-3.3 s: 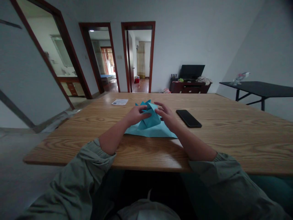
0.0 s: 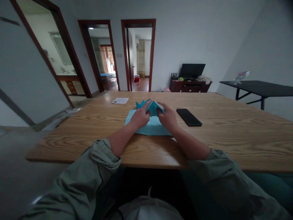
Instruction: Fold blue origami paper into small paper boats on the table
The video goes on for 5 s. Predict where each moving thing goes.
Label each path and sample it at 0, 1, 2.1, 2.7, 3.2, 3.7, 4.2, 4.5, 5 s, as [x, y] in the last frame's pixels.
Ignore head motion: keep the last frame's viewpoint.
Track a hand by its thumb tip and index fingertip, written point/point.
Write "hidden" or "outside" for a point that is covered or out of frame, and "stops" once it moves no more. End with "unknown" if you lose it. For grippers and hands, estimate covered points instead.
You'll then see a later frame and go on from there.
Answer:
light blue origami paper with diagonal creases: [153, 108] [150, 113] [149, 114] [150, 115] [149, 111] [151, 111] [152, 107] stops
left hand: [151, 112]/[152, 103] [150, 113]/[147, 104] [154, 119]/[154, 111] [148, 118]/[153, 114] [148, 112]/[149, 107] [148, 108]/[148, 108] [149, 111]/[147, 107] [150, 111]/[147, 105] [148, 108]/[146, 102]
right hand: [158, 110]/[157, 103] [157, 117]/[152, 114] [153, 115]/[154, 115] [154, 115]/[153, 116] [156, 116]/[156, 104] [157, 113]/[155, 109] [160, 107]/[160, 107] [160, 108]/[161, 106] [157, 112]/[157, 108]

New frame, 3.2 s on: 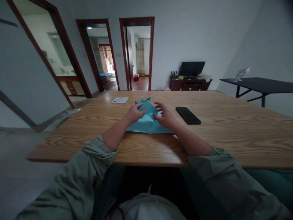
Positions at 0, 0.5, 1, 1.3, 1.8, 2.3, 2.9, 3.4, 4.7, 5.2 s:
left hand: [146, 111]/[148, 106] [146, 107]/[146, 107] [148, 110]/[146, 107] [148, 110]/[145, 104] [146, 107]/[145, 101] [146, 109]/[143, 98] [153, 120]/[151, 108] [149, 112]/[150, 107] [141, 110]/[145, 105] [140, 109]/[143, 105]
right hand: [154, 115]/[154, 104] [155, 112]/[154, 108] [158, 106]/[159, 106] [158, 107]/[159, 105] [155, 111]/[155, 107] [152, 116]/[150, 109] [153, 116]/[151, 110] [155, 111]/[156, 111] [160, 111]/[161, 108] [162, 110]/[160, 107]

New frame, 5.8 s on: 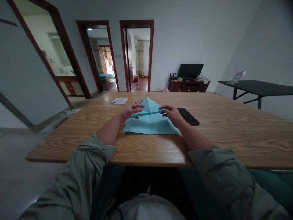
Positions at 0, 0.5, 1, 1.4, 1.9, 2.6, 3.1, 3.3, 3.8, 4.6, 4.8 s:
light blue origami paper with diagonal creases: [148, 108] [145, 118] [142, 120] [144, 121] [144, 116] [147, 115] [147, 111] [146, 111] [150, 105] [151, 109] [150, 110]
left hand: [142, 111]/[144, 107] [146, 114]/[144, 107] [143, 111]/[144, 108] [146, 112]/[148, 111] [142, 107]/[143, 106] [146, 107]/[146, 103] [144, 110]/[143, 98] [143, 111]/[143, 100] [145, 105]/[140, 94] [147, 107]/[147, 107] [144, 106]/[145, 105]
right hand: [163, 111]/[159, 109] [158, 114]/[156, 109] [148, 126]/[143, 116] [149, 125]/[145, 116] [148, 121]/[148, 114] [155, 119]/[153, 118] [149, 123]/[148, 111] [151, 120]/[148, 114] [157, 108]/[155, 111] [159, 109]/[157, 108] [160, 110]/[158, 109]

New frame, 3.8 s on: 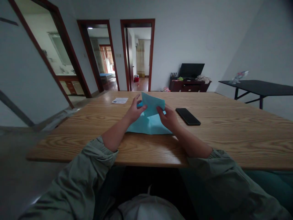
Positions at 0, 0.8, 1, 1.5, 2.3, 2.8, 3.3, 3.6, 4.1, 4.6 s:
light blue origami paper with diagonal creases: [151, 105] [152, 109] [151, 110] [152, 110] [149, 109] [149, 112] [147, 113] [147, 113] [147, 111] [149, 108]
left hand: [146, 105]/[141, 94] [148, 107]/[148, 107] [145, 106]/[146, 106] [144, 106]/[145, 106] [136, 105]/[136, 102] [137, 113]/[140, 111] [133, 117]/[135, 115] [133, 118]/[134, 115] [133, 115]/[136, 112] [138, 111]/[138, 108]
right hand: [158, 108]/[156, 111] [160, 110]/[158, 109] [161, 110]/[160, 109] [161, 113]/[160, 110] [165, 111]/[166, 109] [161, 117]/[159, 113] [163, 120]/[160, 117] [162, 120]/[160, 119] [162, 115]/[160, 114] [164, 111]/[163, 110]

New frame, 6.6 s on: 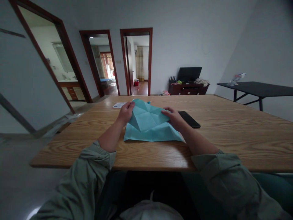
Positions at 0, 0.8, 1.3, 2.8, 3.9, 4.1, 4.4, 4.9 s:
light blue origami paper with diagonal creases: [148, 115] [149, 117] [150, 117] [150, 124] [149, 115] [152, 114] [153, 117] [152, 127]
left hand: [134, 103]/[133, 108] [136, 104]/[138, 107] [137, 105]/[139, 108] [140, 124]/[141, 119] [132, 109]/[133, 108] [130, 108]/[130, 106] [131, 111]/[131, 109] [131, 115]/[131, 113]
right hand: [162, 111]/[162, 110] [163, 109]/[160, 114] [163, 109]/[164, 115] [160, 125]/[162, 118] [164, 111]/[159, 111] [173, 106]/[166, 108] [175, 109]/[173, 113] [172, 124]/[172, 130]

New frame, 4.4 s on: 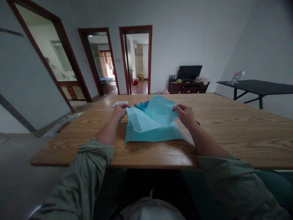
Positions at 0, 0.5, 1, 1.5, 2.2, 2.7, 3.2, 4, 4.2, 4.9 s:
light blue origami paper with diagonal creases: [152, 116] [151, 125] [151, 125] [151, 127] [151, 128] [153, 127] [151, 126] [148, 125] stops
left hand: [131, 109]/[130, 108] [131, 114]/[131, 111] [135, 112]/[132, 107] [132, 120]/[133, 116] [146, 126]/[148, 118] [154, 127]/[153, 121] [152, 126]/[150, 119] [168, 135]/[165, 126] [168, 138]/[162, 128] [144, 138]/[145, 133]
right hand: [174, 107]/[173, 111] [172, 122]/[171, 128] [172, 123]/[172, 129] [171, 128]/[174, 134] [169, 132]/[173, 137] [167, 115]/[169, 115] [152, 119]/[154, 116] [159, 118]/[163, 114] stops

